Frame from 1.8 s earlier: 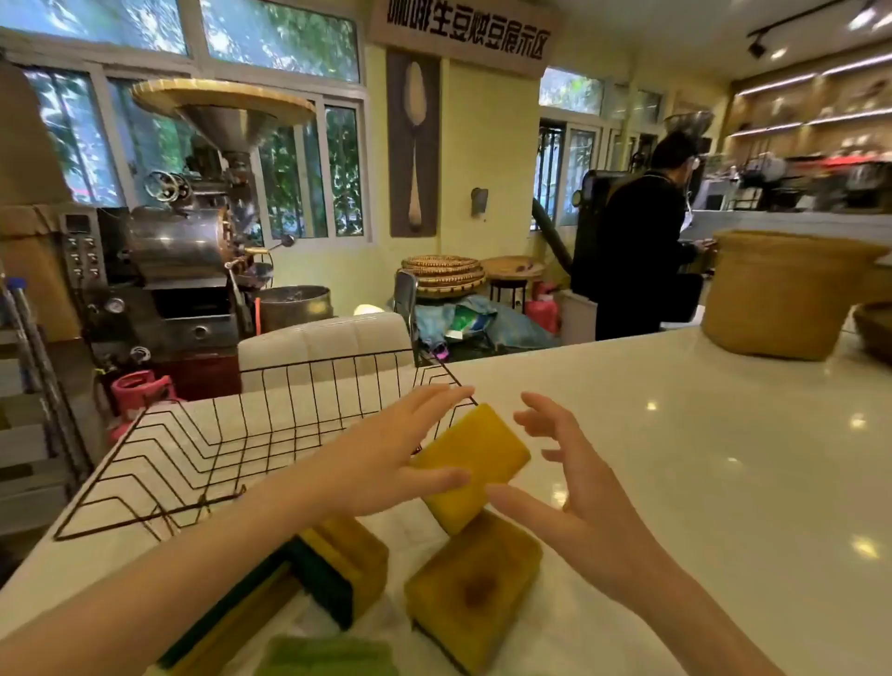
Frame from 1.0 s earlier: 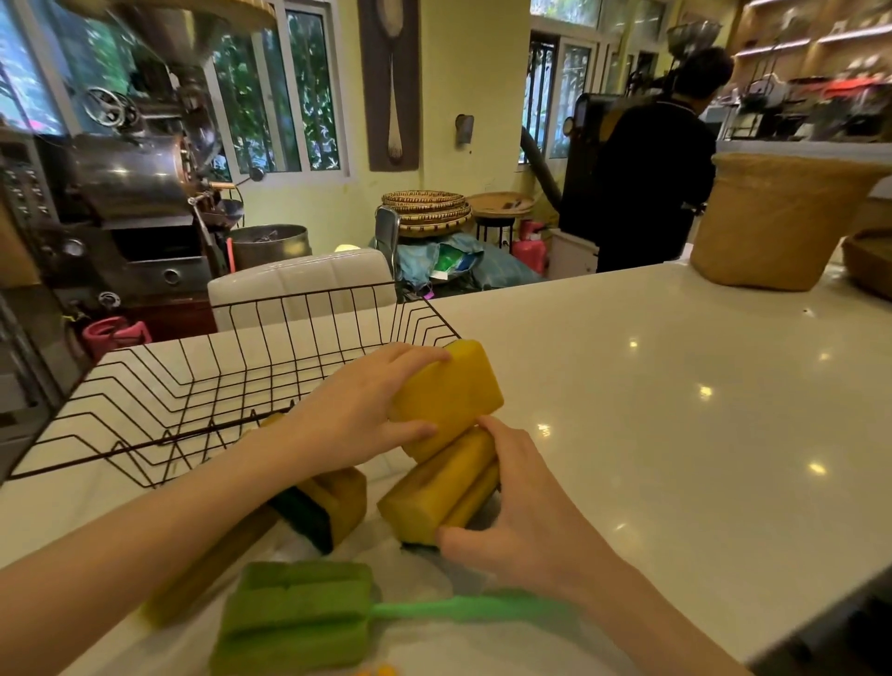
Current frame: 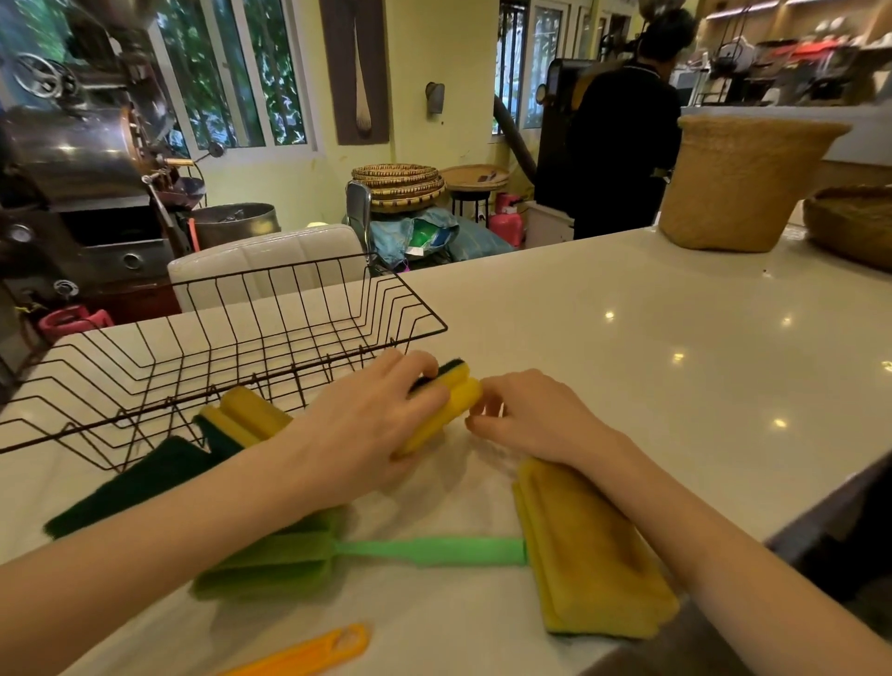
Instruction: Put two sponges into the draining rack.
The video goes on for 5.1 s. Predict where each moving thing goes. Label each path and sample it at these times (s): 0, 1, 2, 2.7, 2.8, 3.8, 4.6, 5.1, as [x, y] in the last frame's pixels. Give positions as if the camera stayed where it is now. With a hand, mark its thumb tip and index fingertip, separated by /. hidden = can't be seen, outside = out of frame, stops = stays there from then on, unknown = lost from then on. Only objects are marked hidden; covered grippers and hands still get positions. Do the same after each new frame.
yellow sponge with dark green pad: [436, 404] [432, 444] [432, 444] [429, 442] [429, 442] [357, 322] [268, 325] [280, 329]
yellow sponge with dark green pad: [591, 551] [591, 551] [542, 407] [537, 436] [537, 438] [470, 320] [334, 296] [344, 320]
left hand: [408, 472]/[430, 406] [627, 658]/[642, 463] [533, 355]/[519, 342] [448, 477]/[464, 408] [439, 483]/[463, 409] [376, 348]/[398, 279] [283, 343]/[290, 296] [298, 341]/[299, 302]
right hand: [465, 416]/[470, 414] [504, 393]/[488, 403] [545, 372]/[545, 356] [519, 422]/[512, 362] [520, 465]/[502, 388] [466, 350]/[430, 284] [339, 315]/[308, 272] [342, 335]/[314, 298]

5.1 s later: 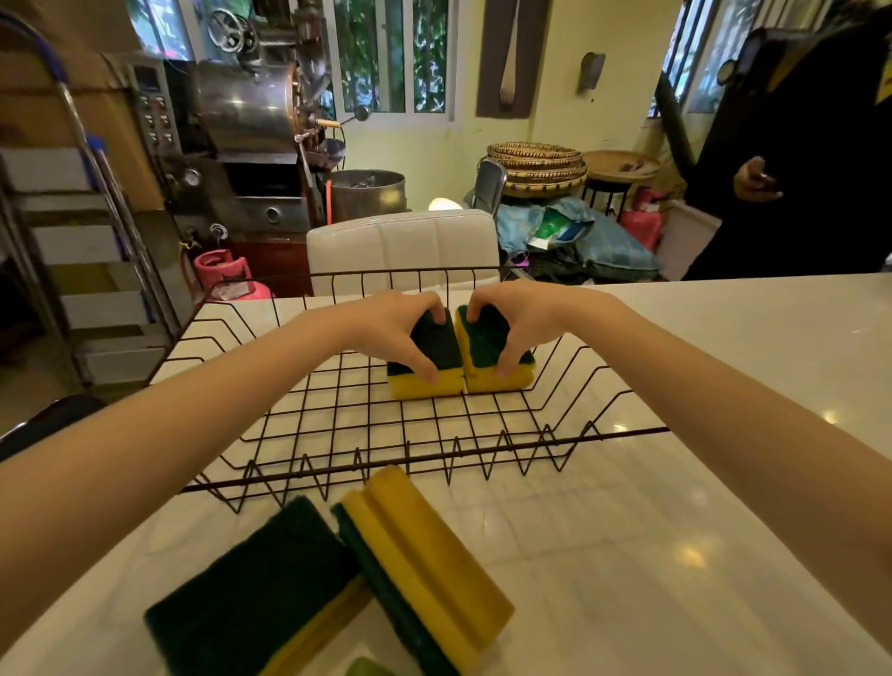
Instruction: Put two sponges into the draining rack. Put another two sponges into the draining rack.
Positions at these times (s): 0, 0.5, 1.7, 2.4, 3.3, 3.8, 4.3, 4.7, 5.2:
yellow sponge with dark green pad: [258, 597] [258, 597] [258, 597] [296, 582] [290, 579] [291, 584] [263, 504] [276, 347] [288, 366]
yellow sponge with dark green pad: [422, 571] [422, 571] [422, 571] [472, 561] [491, 599] [508, 594] [499, 521] [412, 338] [356, 312]
left hand: [444, 374]/[449, 320] [453, 373]/[455, 328] outside/[373, 523] [298, 674]/[344, 558] outside/[347, 540] outside/[325, 562] [125, 672]/[251, 512] [284, 387]/[311, 279] [306, 386]/[314, 325]
right hand: [494, 373]/[465, 316] [495, 376]/[466, 320] outside/[340, 467] [498, 541]/[468, 508] outside/[433, 597] [535, 669]/[438, 569] [551, 598]/[421, 473] [432, 375]/[383, 273] [353, 344]/[342, 265]

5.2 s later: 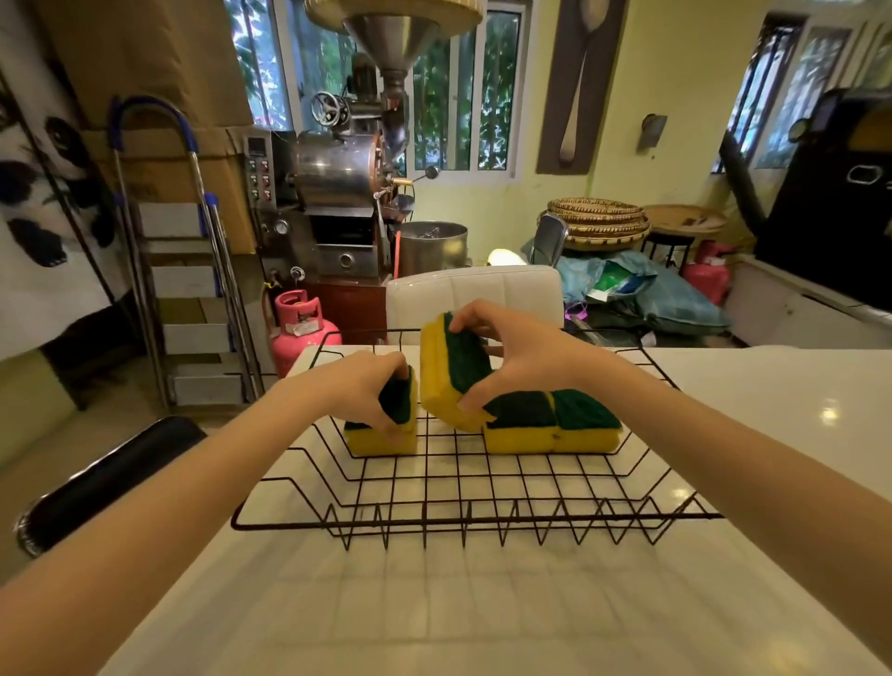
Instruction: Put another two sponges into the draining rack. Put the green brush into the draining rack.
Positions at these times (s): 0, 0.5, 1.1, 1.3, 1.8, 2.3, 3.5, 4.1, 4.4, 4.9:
yellow sponge with dark green pad: [456, 371] [441, 398] [449, 412] [448, 412] [455, 432] stops
green sponge brush: outside outside outside outside outside outside outside [478, 441] [447, 452] [438, 468]
left hand: [402, 433]/[409, 377] [405, 439]/[407, 382] [412, 439]/[417, 388] [415, 442]/[417, 399] [431, 448]/[435, 389] outside/[628, 602] outside/[591, 632] [443, 471]/[462, 386] [414, 476]/[431, 409] [405, 473]/[419, 420]
right hand: [457, 401]/[446, 329] [440, 422]/[424, 359] [435, 435]/[422, 379] [429, 444]/[418, 394] [455, 442]/[439, 359] outside/[574, 572] outside [551, 447]/[530, 421] [510, 451]/[499, 455] [491, 482]/[481, 470]

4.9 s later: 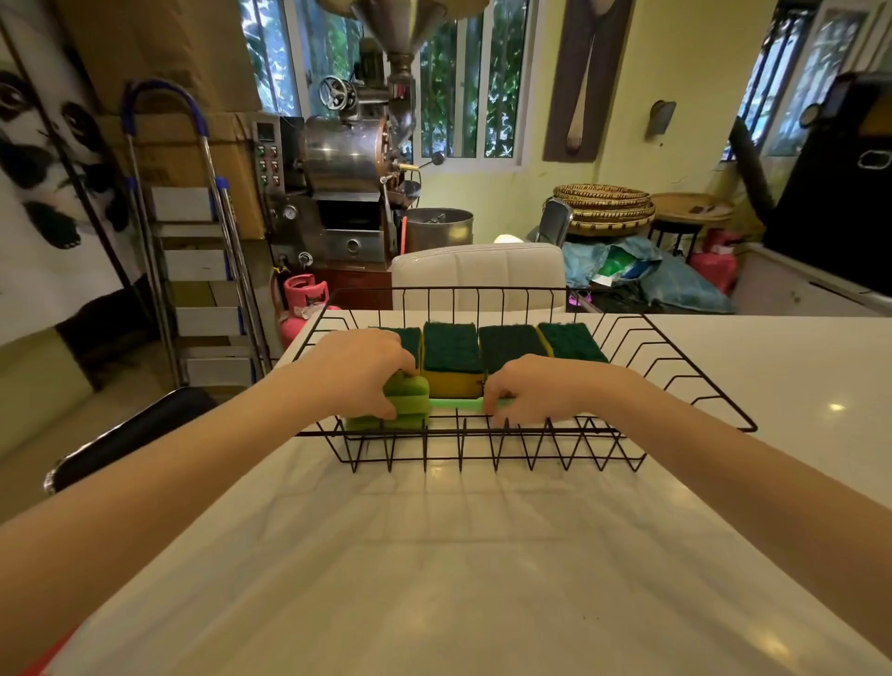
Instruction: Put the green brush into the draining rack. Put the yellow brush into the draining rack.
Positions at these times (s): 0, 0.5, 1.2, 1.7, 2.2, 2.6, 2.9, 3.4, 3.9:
yellow sponge brush with orange handle: outside outside outside outside [482, 409] [679, 201] [609, 279] [544, 387] [538, 425]
left hand: [409, 408]/[422, 363] [406, 403]/[414, 350] outside/[329, 569] outside [450, 408]/[466, 257] [558, 318]/[568, 296] [479, 343]/[507, 324] [447, 396]/[467, 395] [464, 415]/[469, 429]
right hand: [488, 416]/[480, 410] [466, 380]/[444, 365] outside outside [495, 431]/[480, 416] [604, 264]/[595, 241] [529, 319]/[524, 317] [597, 383]/[569, 344] [583, 419]/[565, 406]

